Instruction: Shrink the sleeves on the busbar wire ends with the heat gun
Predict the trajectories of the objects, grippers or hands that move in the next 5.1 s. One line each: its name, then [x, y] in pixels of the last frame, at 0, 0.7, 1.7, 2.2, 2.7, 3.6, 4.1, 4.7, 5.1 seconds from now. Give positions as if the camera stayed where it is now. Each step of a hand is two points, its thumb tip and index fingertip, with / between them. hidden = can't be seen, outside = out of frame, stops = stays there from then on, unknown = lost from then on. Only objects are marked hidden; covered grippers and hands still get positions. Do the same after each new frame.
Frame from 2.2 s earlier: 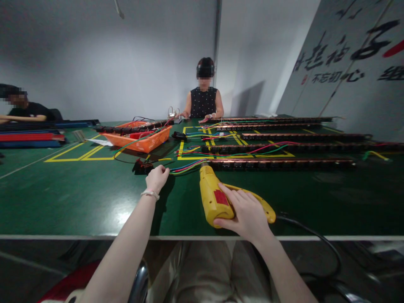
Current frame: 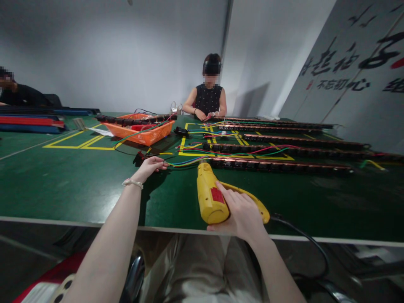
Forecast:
yellow heat gun: [215, 196] [215, 196] [211, 195] [210, 196] [201, 195] [181, 201] [184, 201] [194, 199] [203, 195]
left hand: [165, 163]/[163, 162] [171, 168]/[172, 169] [176, 168]/[175, 167] [175, 162]/[175, 163] [174, 162]/[175, 162] [173, 165]/[178, 163] [174, 165]/[176, 166] stops
right hand: [207, 229]/[218, 182] [207, 226]/[220, 182] [201, 227]/[218, 183] [200, 228]/[216, 184] [192, 224]/[206, 182] [172, 240]/[185, 186] [203, 216]/[201, 194] [211, 212]/[213, 199] [218, 210]/[225, 201]

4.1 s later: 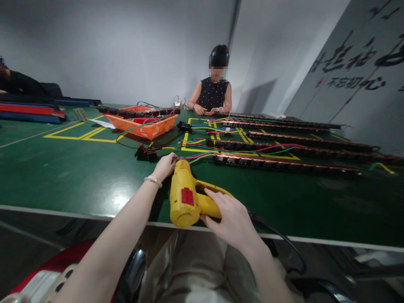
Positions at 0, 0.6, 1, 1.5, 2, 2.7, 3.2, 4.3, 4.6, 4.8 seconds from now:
yellow heat gun: [186, 197] [197, 195] [206, 192] [212, 189] [208, 191] [184, 199] [193, 198] [208, 192] [191, 197] [184, 199]
right hand: [206, 214]/[205, 191] [214, 210]/[216, 196] [221, 208]/[229, 199] [225, 205]/[231, 192] [219, 205]/[224, 198] [197, 216]/[203, 201] [206, 212]/[211, 200] [219, 205]/[225, 196] [205, 212]/[211, 200] [199, 216]/[205, 202]

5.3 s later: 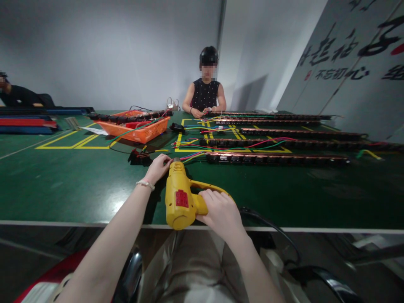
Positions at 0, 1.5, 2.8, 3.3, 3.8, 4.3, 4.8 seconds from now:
yellow heat gun: [181, 199] [204, 188] [193, 195] [206, 187] [200, 188] [172, 194] [168, 193]
left hand: [173, 160]/[172, 163] [172, 161]/[172, 163] [171, 160]/[173, 162] [171, 161]/[172, 162] [163, 158]/[163, 161] [164, 156]/[166, 157] [164, 156]/[166, 154]
right hand: [196, 213]/[200, 198] [214, 201]/[220, 192] [205, 205]/[211, 196] [216, 198]/[222, 192] [211, 199]/[217, 192] [185, 205]/[193, 198] [180, 207]/[189, 195]

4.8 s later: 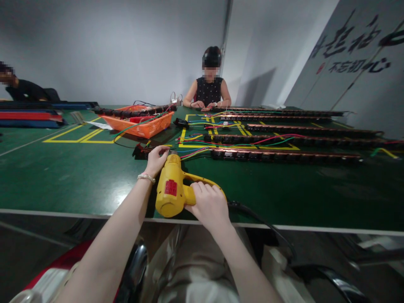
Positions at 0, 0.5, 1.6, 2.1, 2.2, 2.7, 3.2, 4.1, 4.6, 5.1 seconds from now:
yellow heat gun: [172, 189] [192, 182] [190, 182] [167, 188] [167, 188] [170, 189] [187, 185] [204, 178] [204, 182] [194, 184]
left hand: [167, 151]/[169, 149] [167, 154]/[170, 151] [168, 152]/[169, 157] [168, 152]/[168, 159] [168, 152]/[167, 159] [168, 151]/[168, 157] [170, 152]/[169, 157] [168, 152]/[168, 159] stops
right hand: [184, 203]/[192, 191] [202, 194]/[209, 186] [203, 198]/[209, 189] [182, 202]/[192, 193] [181, 203]/[190, 194] [185, 206]/[193, 194] [200, 199]/[206, 189] [214, 193]/[221, 184] [215, 196]/[222, 186] [207, 199]/[214, 189]

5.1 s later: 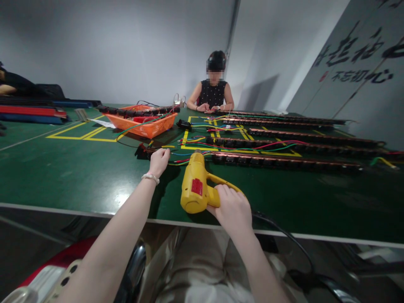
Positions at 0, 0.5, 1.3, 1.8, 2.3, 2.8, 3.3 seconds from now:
yellow heat gun: [196, 186] [177, 191] [174, 192] [191, 188] [208, 184] [192, 186] [174, 198]
right hand: [209, 202]/[216, 192] [191, 208]/[199, 198] [187, 209]/[195, 197] [202, 201]/[209, 191] [219, 197]/[227, 189] [204, 202]/[212, 192] [189, 216]/[199, 201]

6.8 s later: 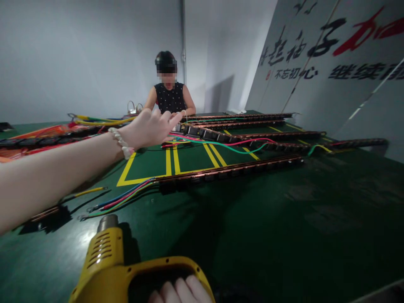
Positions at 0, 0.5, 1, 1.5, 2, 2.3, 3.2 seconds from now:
yellow heat gun: hidden [106, 292] outside outside [107, 289] [107, 288] [106, 298]
short black and copper busbar with wires: [234, 172] [234, 172] [234, 172] [230, 174] [228, 160] [227, 154] [227, 154]
long black busbar with red, green and yellow wires: [265, 145] [267, 156] [268, 166] [270, 175] [262, 159] [260, 156] [272, 183]

